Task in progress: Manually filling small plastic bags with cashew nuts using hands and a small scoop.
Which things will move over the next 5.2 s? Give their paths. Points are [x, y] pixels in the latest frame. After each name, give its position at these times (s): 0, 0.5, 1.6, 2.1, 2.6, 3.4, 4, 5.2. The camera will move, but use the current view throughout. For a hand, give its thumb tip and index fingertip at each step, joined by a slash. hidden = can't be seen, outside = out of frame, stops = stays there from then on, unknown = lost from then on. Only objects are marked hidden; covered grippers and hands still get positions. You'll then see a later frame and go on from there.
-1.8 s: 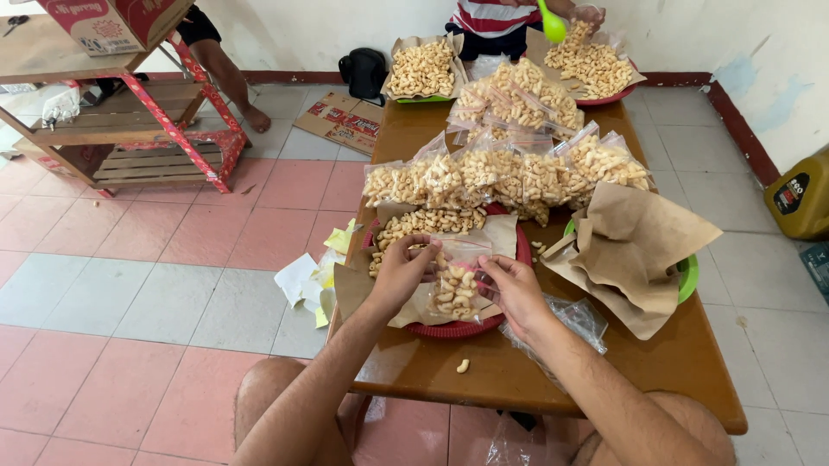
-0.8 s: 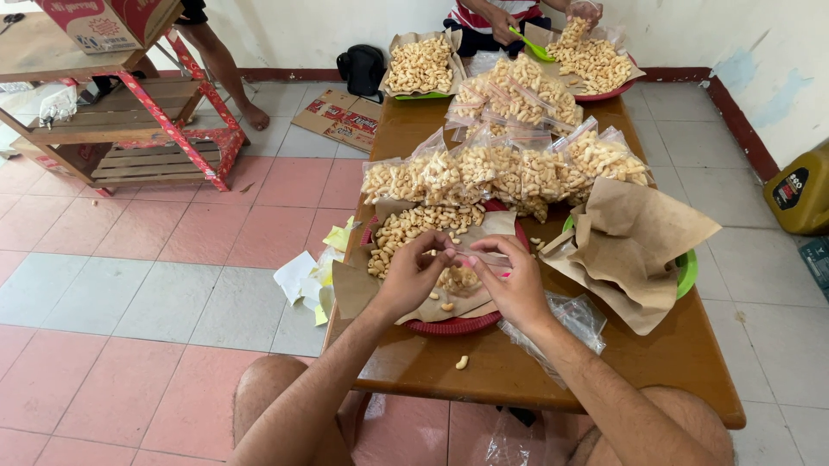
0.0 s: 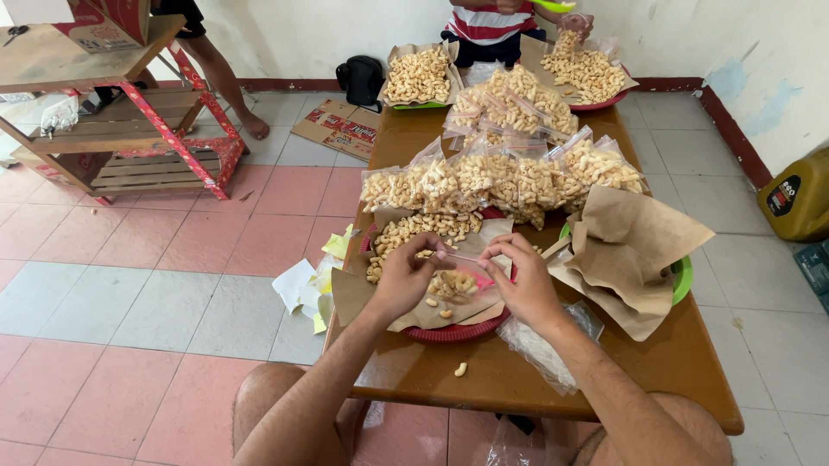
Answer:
small clear bag of cashews: [453, 281] [456, 284] [458, 279] [466, 286] [562, 333] [631, 358] stops
small clear zip bag: hidden hidden hidden hidden hidden hidden [488, 301] [446, 279]
left hand: [443, 254]/[447, 253] [447, 255]/[450, 254] [446, 253]/[450, 253] [445, 253]/[448, 254] [430, 252]/[426, 243] [402, 253]/[398, 248] [471, 303]/[467, 255] [467, 305]/[439, 269]
right hand: [482, 261]/[483, 262] [479, 267]/[483, 255] [484, 263]/[499, 265] [488, 278]/[500, 261] [560, 310]/[555, 309] [558, 359]/[551, 352] [528, 312]/[521, 307] [460, 306]/[471, 306]

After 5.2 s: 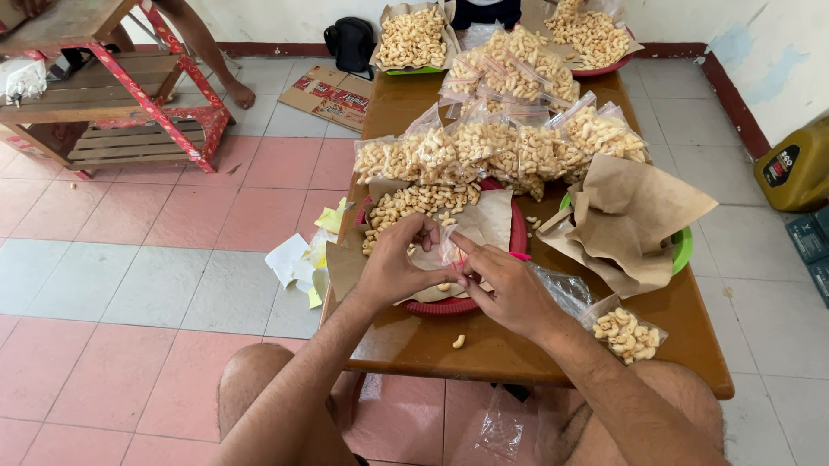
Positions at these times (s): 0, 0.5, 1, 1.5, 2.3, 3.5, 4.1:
small clear zip bag: [444, 252] [440, 260] [383, 242] [386, 239] [406, 237] [419, 251] [357, 212]
pink plastic scoop: [481, 255] [481, 255] [462, 253] [430, 218] [428, 228] [427, 237] [462, 235]
left hand: [466, 278]/[437, 243] [462, 302]/[463, 262] [384, 269]/[384, 222] [400, 255]/[378, 226] [405, 259]/[397, 201] [432, 269]/[426, 200] [376, 206]/[375, 196]
right hand: [459, 280]/[471, 280] [458, 293]/[455, 284] [501, 261]/[496, 252] [470, 234]/[466, 225] [467, 236]/[458, 233] [456, 249]/[446, 240] [492, 245]/[493, 252]

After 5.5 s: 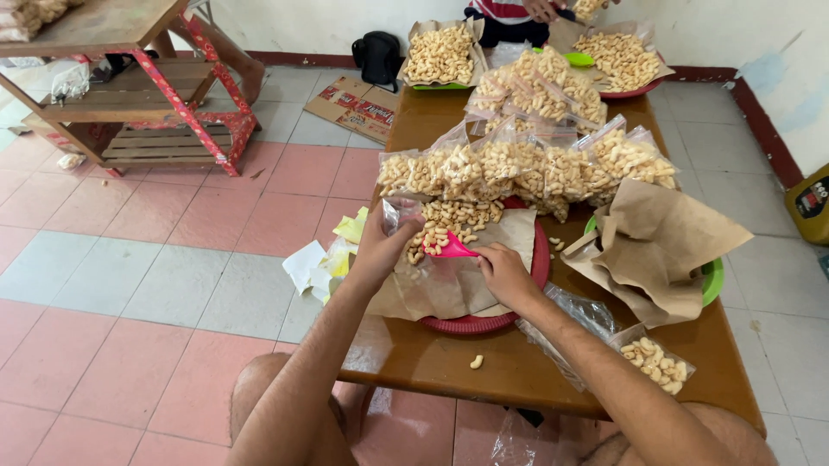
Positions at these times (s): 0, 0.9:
small clear zip bag: [402, 217] [446, 241]
pink plastic scoop: [449, 247] [473, 224]
left hand: [426, 223]/[414, 204] [464, 261]/[446, 231]
right hand: [480, 259]/[468, 255] [516, 255]/[506, 235]

